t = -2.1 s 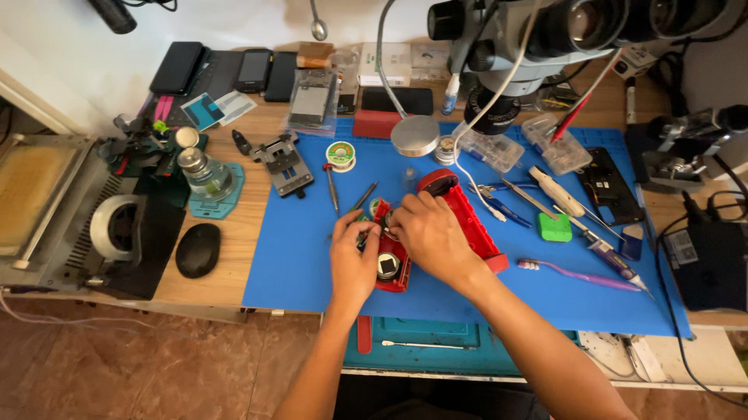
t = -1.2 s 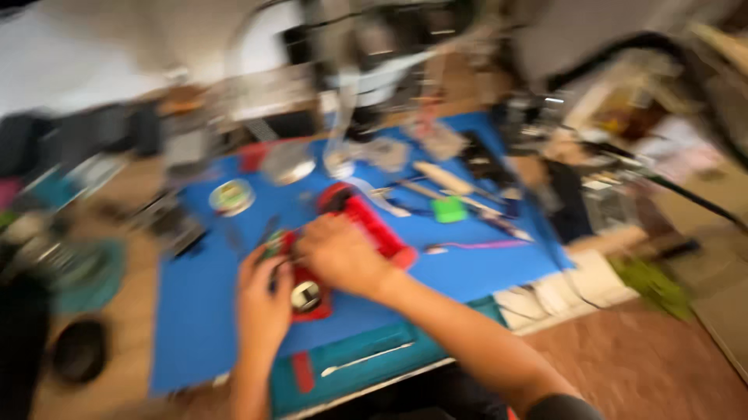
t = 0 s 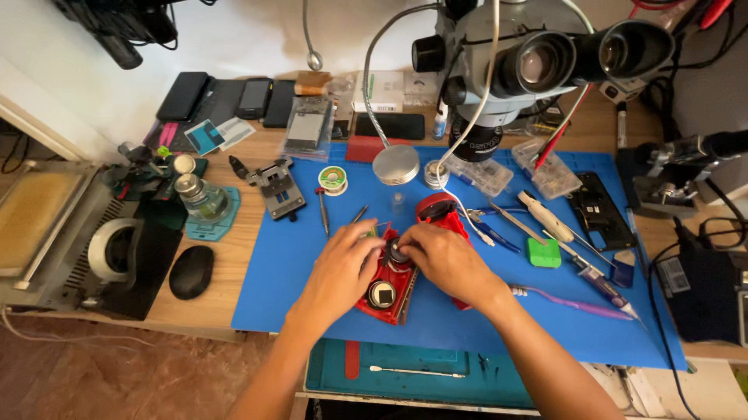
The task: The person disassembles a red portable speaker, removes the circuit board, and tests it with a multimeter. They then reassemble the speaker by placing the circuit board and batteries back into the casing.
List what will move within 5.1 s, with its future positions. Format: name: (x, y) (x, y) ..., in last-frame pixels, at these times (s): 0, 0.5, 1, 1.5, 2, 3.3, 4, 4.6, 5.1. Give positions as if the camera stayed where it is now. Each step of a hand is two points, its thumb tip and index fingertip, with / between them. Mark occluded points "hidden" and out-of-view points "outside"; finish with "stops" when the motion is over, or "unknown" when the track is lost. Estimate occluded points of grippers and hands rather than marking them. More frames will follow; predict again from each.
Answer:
red speaker casing: (451, 237) (451, 237) (451, 237) (451, 237) (451, 237) (451, 237) (451, 237) (451, 237) (442, 274)
left hand: (379, 252)/(384, 248) (389, 243)/(387, 245) (368, 226)/(365, 211) (360, 257)/(360, 239) (379, 257)/(378, 256) (377, 249)/(377, 253) (372, 255)/(377, 253) (369, 254)/(376, 251) (377, 260)/(385, 253)
right hand: (402, 252)/(404, 247) (408, 248)/(402, 234) (401, 247)/(401, 245) (397, 252)/(396, 254) (401, 264)/(401, 259) (389, 259)/(392, 256) (385, 259)/(391, 255) (447, 310)/(477, 245) (428, 336)/(441, 308)

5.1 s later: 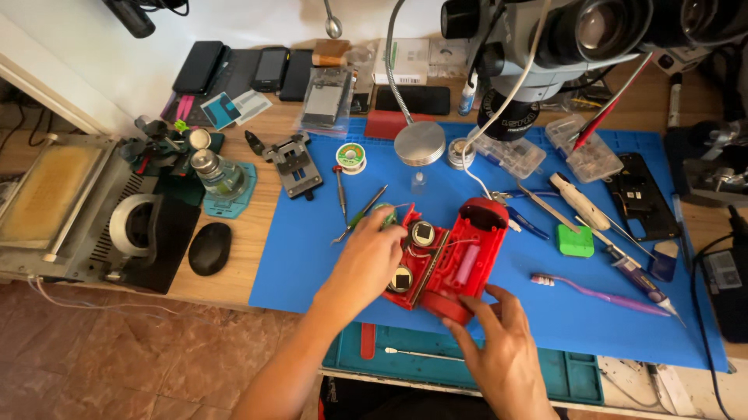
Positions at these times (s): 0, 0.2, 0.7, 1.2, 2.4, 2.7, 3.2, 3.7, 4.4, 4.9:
left hand: (398, 243)/(406, 236) (400, 244)/(405, 238) (402, 244)/(402, 235) (400, 242)/(404, 232) (408, 259)/(407, 260) (408, 259)/(408, 253) (407, 258)/(408, 249) (399, 255)/(397, 251) (400, 258)/(401, 244) (402, 258)/(404, 240)
right hand: (449, 324)/(464, 297) (460, 328)/(467, 305) (429, 259)/(434, 250) (443, 265)/(446, 262) (450, 251)/(446, 252) (443, 263)/(441, 261) (442, 260)/(445, 265) (439, 256)/(437, 254) (435, 254)/(427, 250) (428, 247)/(434, 242)

